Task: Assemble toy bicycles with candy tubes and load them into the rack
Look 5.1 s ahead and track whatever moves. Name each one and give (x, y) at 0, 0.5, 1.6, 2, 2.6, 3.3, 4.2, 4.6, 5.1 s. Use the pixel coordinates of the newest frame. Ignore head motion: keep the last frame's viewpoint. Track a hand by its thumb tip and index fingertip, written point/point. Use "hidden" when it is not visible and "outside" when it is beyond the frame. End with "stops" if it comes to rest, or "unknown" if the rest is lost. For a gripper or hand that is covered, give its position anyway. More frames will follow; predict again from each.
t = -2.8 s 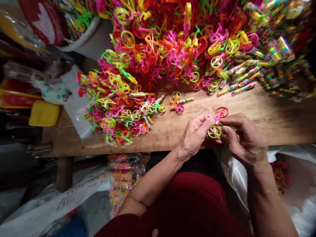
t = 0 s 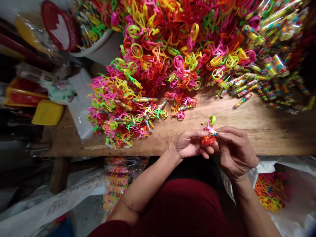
pink toy bicycle with red and green wheels: (210, 131) (214, 139) (109, 98) hidden hidden hidden hidden hidden hidden
candy tube: (214, 132) (213, 140) hidden hidden hidden hidden hidden hidden hidden
pink toy bicycle with red wheels: (188, 103) (188, 103) (188, 103) (189, 101) (165, 85) (204, 122) (206, 122) (208, 128) (212, 133)
candy tube: hidden hidden hidden hidden (238, 104) (220, 121) (218, 121) (219, 127) (217, 132)
left hand: (208, 135)/(212, 139) (214, 145)/(211, 142) (120, 96)/(112, 79) (185, 100)/(188, 100) (172, 84)/(166, 86) (212, 126)/(209, 129) (212, 121)/(210, 121) (212, 126)/(213, 125) (217, 132)/(214, 134)
right hand: (218, 139)/(217, 135) (223, 146)/(215, 141) (212, 116)/(209, 114) (234, 118)/(229, 113) (233, 107)/(238, 100) (223, 121)/(221, 116) (220, 125)/(219, 120) (216, 128)/(215, 124) (220, 134)/(217, 130)

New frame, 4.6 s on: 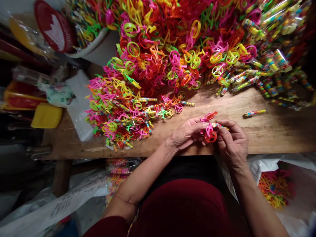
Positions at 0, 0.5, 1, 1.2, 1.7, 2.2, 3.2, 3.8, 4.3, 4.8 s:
pink toy bicycle with red wheels: (209, 127) (213, 132) (214, 135) (211, 137) (116, 96) hidden hidden hidden hidden hidden
candy tube: (220, 126) (218, 131) (220, 135) (215, 137) (136, 92) hidden hidden hidden hidden hidden
candy tube: (255, 113) (255, 113) (255, 113) (255, 113) (255, 113) (248, 114) (185, 105) (169, 130) (194, 153) (222, 162)
orange toy bicycle with candy tube attached: (177, 104) (177, 104) (177, 104) (177, 104) (177, 104) (177, 104) (171, 105) (160, 126) hidden hidden
pink toy bicycle with red wheels: hidden hidden hidden hidden hidden hidden hidden (136, 88) (181, 147) (204, 173)
left hand: (214, 125)/(214, 124) (218, 131)/(215, 133) (219, 134)/(213, 134) (216, 136)/(208, 135) (127, 95)/(122, 95) (127, 80)/(122, 72) (171, 108)/(167, 96) (135, 82)/(135, 85) (178, 144)/(178, 145) (212, 180)/(209, 169)
right hand: (218, 127)/(216, 123) (221, 133)/(218, 129) (222, 137)/(219, 133) (218, 138)/(214, 135) (214, 130)/(214, 116) (251, 120)/(248, 111) (190, 107)/(190, 104) (177, 133)/(175, 133) (185, 154)/(190, 138) (210, 165)/(209, 152)

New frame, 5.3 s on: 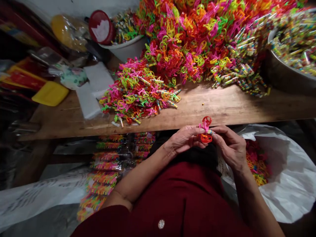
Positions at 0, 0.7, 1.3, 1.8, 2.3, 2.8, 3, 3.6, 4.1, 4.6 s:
candy tube: (210, 132) (214, 165) (193, 125) hidden hidden hidden hidden hidden hidden hidden
pink toy bicycle with red wheels: (206, 130) (209, 154) (191, 129) hidden hidden hidden hidden hidden hidden hidden
pink toy bicycle with red and green wheels: hidden hidden hidden hidden (194, 84) (197, 97) (196, 97) (186, 95) (198, 96) (203, 98)
left hand: (207, 131)/(208, 133) (211, 155)/(212, 158) (197, 126)/(193, 130) (159, 63)/(157, 60) (199, 85)/(192, 84) (204, 95)/(200, 98) (199, 96)/(198, 96) (187, 96)/(190, 94) (198, 96)/(199, 94) (202, 99)/(203, 99)
right hand: (211, 134)/(208, 132) (217, 162)/(211, 158) (194, 128)/(191, 131) (203, 83)/(204, 82) (199, 87)/(198, 89) (207, 95)/(201, 95) (211, 91)/(208, 91) (212, 82)/(210, 83) (206, 97)/(201, 94) (209, 101)/(207, 98)

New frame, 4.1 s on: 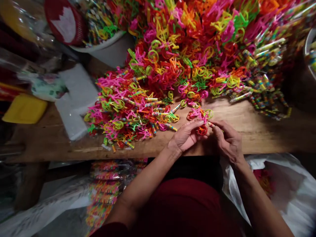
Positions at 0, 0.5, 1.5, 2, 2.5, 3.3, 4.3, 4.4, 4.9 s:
pink toy bicycle with red and green wheels: (204, 124) (210, 127) (194, 125) hidden hidden hidden hidden hidden hidden
pink toy bicycle with red wheels: (195, 114) (195, 114) (195, 114) (197, 112) (199, 112) (202, 122) (204, 124) stops
left hand: (203, 123)/(205, 122) (209, 127)/(210, 128) (198, 120)/(191, 120) (194, 112)/(193, 111) (204, 115)/(198, 113) (200, 120)/(204, 121) (203, 122)/(208, 122) (203, 122)/(207, 122) (206, 121)/(205, 124)
right hand: (213, 128)/(208, 123) (217, 133)/(215, 129) (209, 134)/(209, 123) (218, 127)/(214, 125) (240, 97)/(238, 100) (215, 128)/(212, 122) (212, 126)/(209, 124) stops

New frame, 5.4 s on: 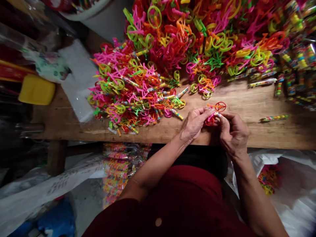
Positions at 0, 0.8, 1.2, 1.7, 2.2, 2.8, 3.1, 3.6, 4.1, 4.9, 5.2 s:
pink toy bicycle with red wheels: (215, 115) (150, 81) hidden hidden hidden hidden hidden hidden hidden hidden hidden
candy tube: (218, 115) (172, 89) hidden hidden hidden hidden hidden hidden hidden hidden hidden
pink toy bicycle with green wheels: (200, 92) (200, 92) (203, 91) (208, 105) (208, 106) (207, 109) (212, 112) (213, 116) (215, 118) (179, 97) hidden
candy tube: (263, 82) (263, 82) (263, 82) (251, 82) (217, 109) (224, 108) (220, 113) (219, 118) (222, 119) (196, 98) (139, 54)
left hand: (220, 108)/(214, 113) (157, 75)/(155, 81) (192, 88)/(197, 83) (208, 109)/(206, 97) (211, 112)/(204, 105) (209, 111)/(211, 107) (214, 115)/(215, 115) (216, 117)/(217, 119) (221, 119)/(221, 122) (183, 93)/(178, 98) (147, 73)/(145, 56)
right hand: (222, 118)/(217, 115) (206, 107)/(203, 94) (240, 95)/(236, 94) (254, 87)/(251, 89) (218, 112)/(219, 111) (223, 110)/(222, 106) (222, 116)/(220, 112) (221, 118)/(218, 116) (224, 120)/(221, 118) (214, 116)/(219, 98) (276, 127)/(285, 107)

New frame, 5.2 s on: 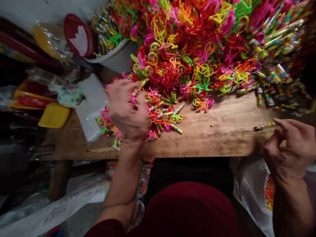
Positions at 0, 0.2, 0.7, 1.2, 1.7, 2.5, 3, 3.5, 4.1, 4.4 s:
orange toy bicycle with pink and green wheels: (203, 105) (206, 104) (204, 101) (210, 118) (215, 129) (216, 134) (211, 133) hidden hidden hidden
candy tube: (265, 126) (258, 126) (227, 118) (212, 119) (223, 128) (220, 134) (217, 132) hidden hidden hidden
candy tube: hidden hidden hidden hidden hidden hidden hidden (263, 93) (242, 114) (253, 117)
left hand: (148, 97)/(146, 85) (201, 111)/(207, 103) (203, 104)/(203, 100) (208, 116)/(212, 117) (213, 128)/(221, 126) (216, 132)/(219, 133) (217, 131)/(210, 133) unknown
right hand: (270, 134)/(271, 116) (267, 135)/(261, 120) (226, 125)/(226, 119) (214, 126)/(212, 120) (223, 131)/(219, 126) (222, 135)/(218, 136) (215, 134)/(209, 134) (263, 99)/(265, 98) (242, 120)/(243, 113) (246, 124)/(248, 116)

